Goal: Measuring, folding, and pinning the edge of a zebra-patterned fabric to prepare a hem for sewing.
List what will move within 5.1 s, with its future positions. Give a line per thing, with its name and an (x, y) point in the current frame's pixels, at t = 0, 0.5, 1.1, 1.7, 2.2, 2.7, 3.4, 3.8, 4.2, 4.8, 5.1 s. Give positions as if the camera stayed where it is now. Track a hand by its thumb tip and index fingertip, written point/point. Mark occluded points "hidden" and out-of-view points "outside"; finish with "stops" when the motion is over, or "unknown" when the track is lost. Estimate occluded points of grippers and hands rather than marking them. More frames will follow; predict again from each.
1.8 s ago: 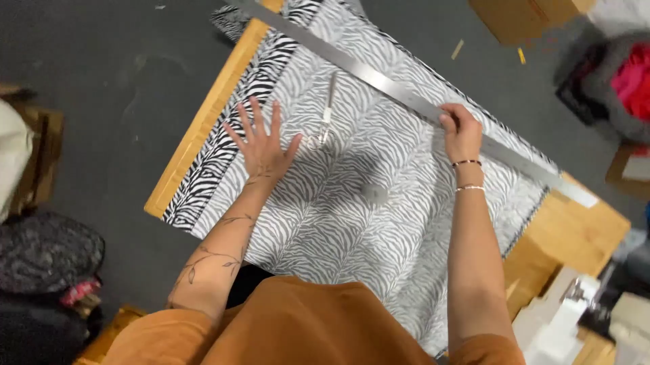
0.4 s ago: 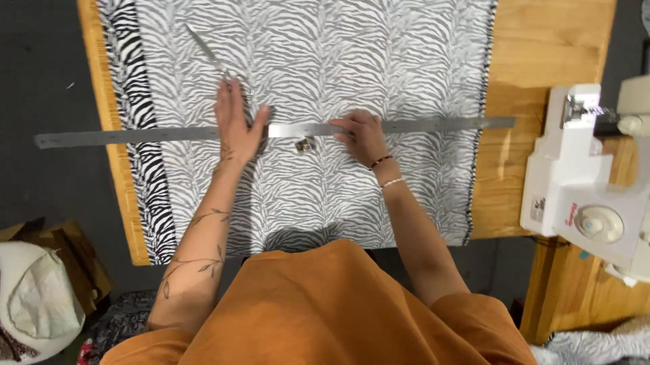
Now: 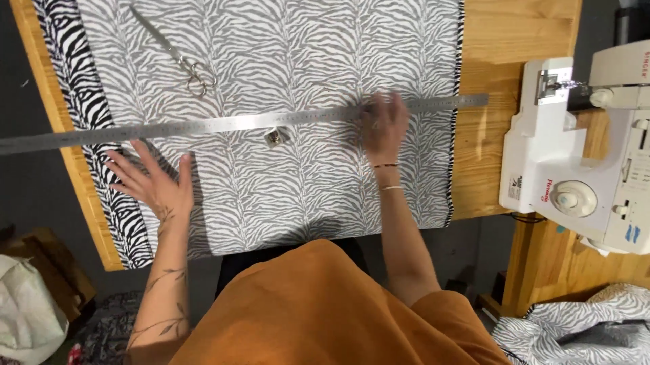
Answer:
long steel ruler: (244, 122) (244, 117) (243, 110) (228, 113) (229, 109) (233, 112) (230, 114) (204, 122) (203, 107) (203, 90) (204, 94)
left hand: (186, 154)/(129, 141) (192, 168)/(142, 152) (192, 168)/(142, 151) (187, 147)/(140, 129) (181, 133)/(137, 114) (179, 133)/(131, 119) (181, 133)/(135, 119) (187, 138)/(137, 125) (168, 135)/(128, 131) (164, 127)/(110, 125) (168, 127)/(113, 123)
right hand: (367, 110)/(374, 95) (375, 107)/(375, 104) (359, 100)/(348, 98) (404, 102)/(417, 89) (398, 113)/(417, 96) (398, 115)/(415, 98) (397, 114)/(416, 98) (399, 118)/(414, 102) (407, 111)/(424, 97) (415, 107)/(432, 94) (412, 106)/(430, 94)

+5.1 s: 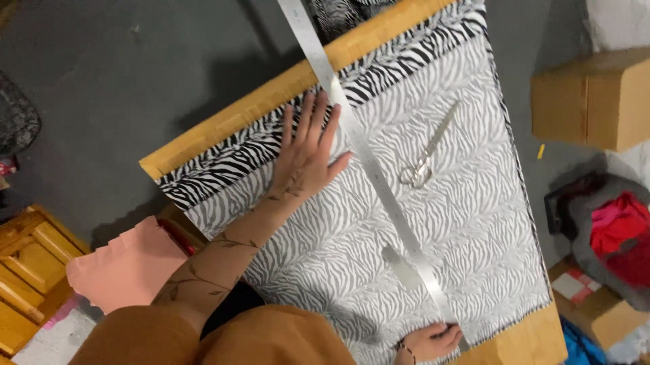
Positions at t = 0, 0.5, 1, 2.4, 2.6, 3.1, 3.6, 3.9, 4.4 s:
long steel ruler: (347, 120) (341, 138) (343, 133) stops
zebra-patterned fabric: (381, 198) (381, 198) (381, 198) (381, 198) (381, 198) (368, 202) stops
small clear pin box: (400, 266) (400, 266) (361, 282) (377, 288) stops
left hand: (353, 155)/(339, 106) (382, 268)/(411, 210) (370, 304)/(390, 298) (359, 170)/(362, 158) (361, 134)/(359, 119) (377, 131)/(370, 101) (377, 125)/(373, 94) (372, 126)/(374, 94) (371, 126)/(373, 94)
right hand: (446, 324)/(457, 327) (426, 296)/(446, 291) (379, 299)/(380, 287) (455, 152)/(455, 152) (422, 112)/(413, 112) (404, 80)/(392, 73) (403, 73)/(395, 76) (413, 90)/(390, 80) (400, 72)/(404, 78)

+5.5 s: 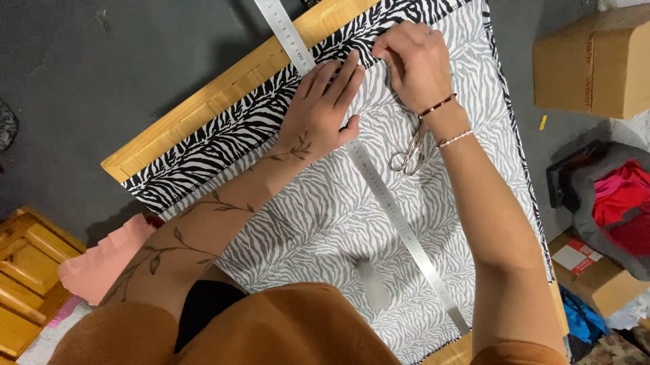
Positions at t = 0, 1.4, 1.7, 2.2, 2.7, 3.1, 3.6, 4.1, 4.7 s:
long steel ruler: (335, 118) (335, 118) (335, 118) (335, 118) (335, 118) (335, 118) (350, 138) (324, 179) (324, 179)
left hand: (355, 108)/(361, 70) (356, 113)/(362, 67) (358, 114)/(364, 70) (346, 73)/(366, 55) (368, 93)/(375, 64) (356, 117)/(354, 66) (272, 190)/(248, 151) (275, 201)/(237, 164) (310, 151)/(273, 118)
right hand: (381, 41)/(378, 54) outside outside (398, 52)/(391, 42) (420, 80)/(412, 63) (468, 229)/(474, 220) (436, 254)/(441, 256) (451, 204)/(450, 202) (307, 101)/(298, 98)

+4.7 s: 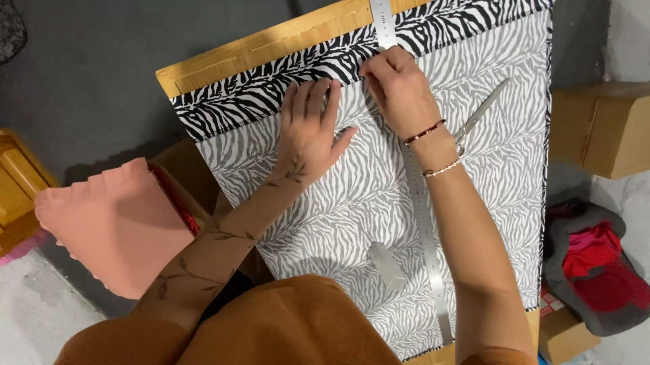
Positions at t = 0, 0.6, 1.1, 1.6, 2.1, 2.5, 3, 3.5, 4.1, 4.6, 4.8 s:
long steel ruler: (404, 127) (404, 127) (404, 127) (404, 127) (404, 127) (404, 127) (401, 98) (402, 118) (386, 146) (392, 140) (392, 140)
zebra-patterned fabric: (391, 182) (392, 184) (389, 187) (388, 187) (383, 184) (402, 197) stops
left hand: (358, 125)/(337, 81) (349, 124)/(339, 86) (345, 123)/(336, 87) (343, 125)/(339, 88) (342, 126)/(342, 90) (342, 124)/(336, 84) (371, 96)/(393, 59) (363, 80)/(390, 31) (382, 103)/(374, 87) (429, 131)/(431, 113) (446, 132)/(436, 111)
right hand: (371, 74)/(363, 69) (365, 73)/(361, 76) (353, 66)/(360, 79) (345, 77)/(370, 69) (344, 71)/(378, 76) (374, 77)/(392, 69) (433, 200)/(439, 202) (404, 231)/(418, 224) (416, 226)/(419, 220) (364, 275)/(403, 246) (383, 257)/(391, 248)

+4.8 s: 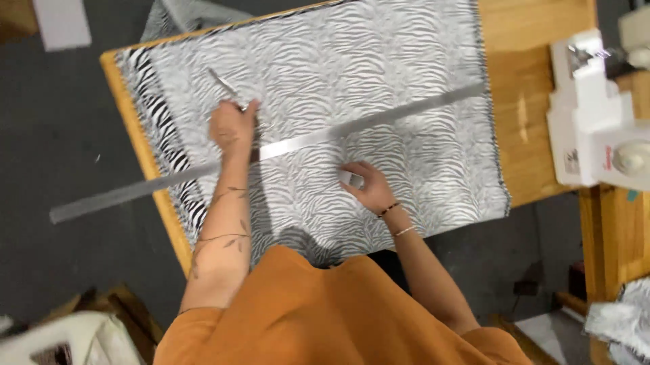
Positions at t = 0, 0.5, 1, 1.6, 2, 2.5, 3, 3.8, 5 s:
long steel ruler: (279, 149) (279, 149) (279, 149) (279, 149) (279, 149) (279, 149) (279, 149) (279, 149) (261, 146)
metal scissors: (236, 98) (328, 106) (510, 114) (508, 116) (509, 122) stops
small clear pin box: (353, 179) (484, 133) (537, 129) (539, 132) (544, 135) stops
left hand: (255, 102)/(237, 112) (324, 88)/(319, 87) (503, 122)/(490, 125) (510, 122)/(490, 99) (446, 162)/(439, 156) (355, 227)/(351, 216) (348, 230)/(345, 220) (382, 199)/(382, 191) (314, 135)/(308, 127)
right hand: (338, 181)/(340, 166) (463, 135)/(485, 119) (515, 129)/(538, 119) (515, 138)/(534, 130) (476, 156)/(480, 153) (354, 125)/(354, 106) (348, 109)/(351, 106) (510, 131)/(509, 126) (507, 139)/(505, 138)

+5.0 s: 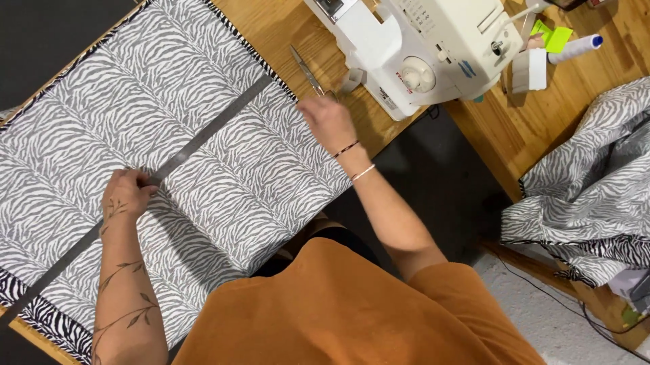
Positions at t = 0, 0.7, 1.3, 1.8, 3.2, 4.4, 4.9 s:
long steel ruler: (107, 223) (119, 246) (149, 121) (273, 82) (252, 57) stops
zebra-patterned fabric: (157, 177) (157, 177) (157, 177) (157, 177) (199, 184) (161, 258) (94, 115)
left hand: (154, 187)/(146, 182) (149, 243)/(157, 243) (278, 157)/(280, 153) (276, 180)/(276, 156) outside outside unknown
right hand: (299, 111)/(296, 110) (219, 263)/(231, 252) (291, 160)/(291, 144) (322, 138)/(326, 120) (342, 132)/(355, 131) (334, 56)/(324, 42) outside

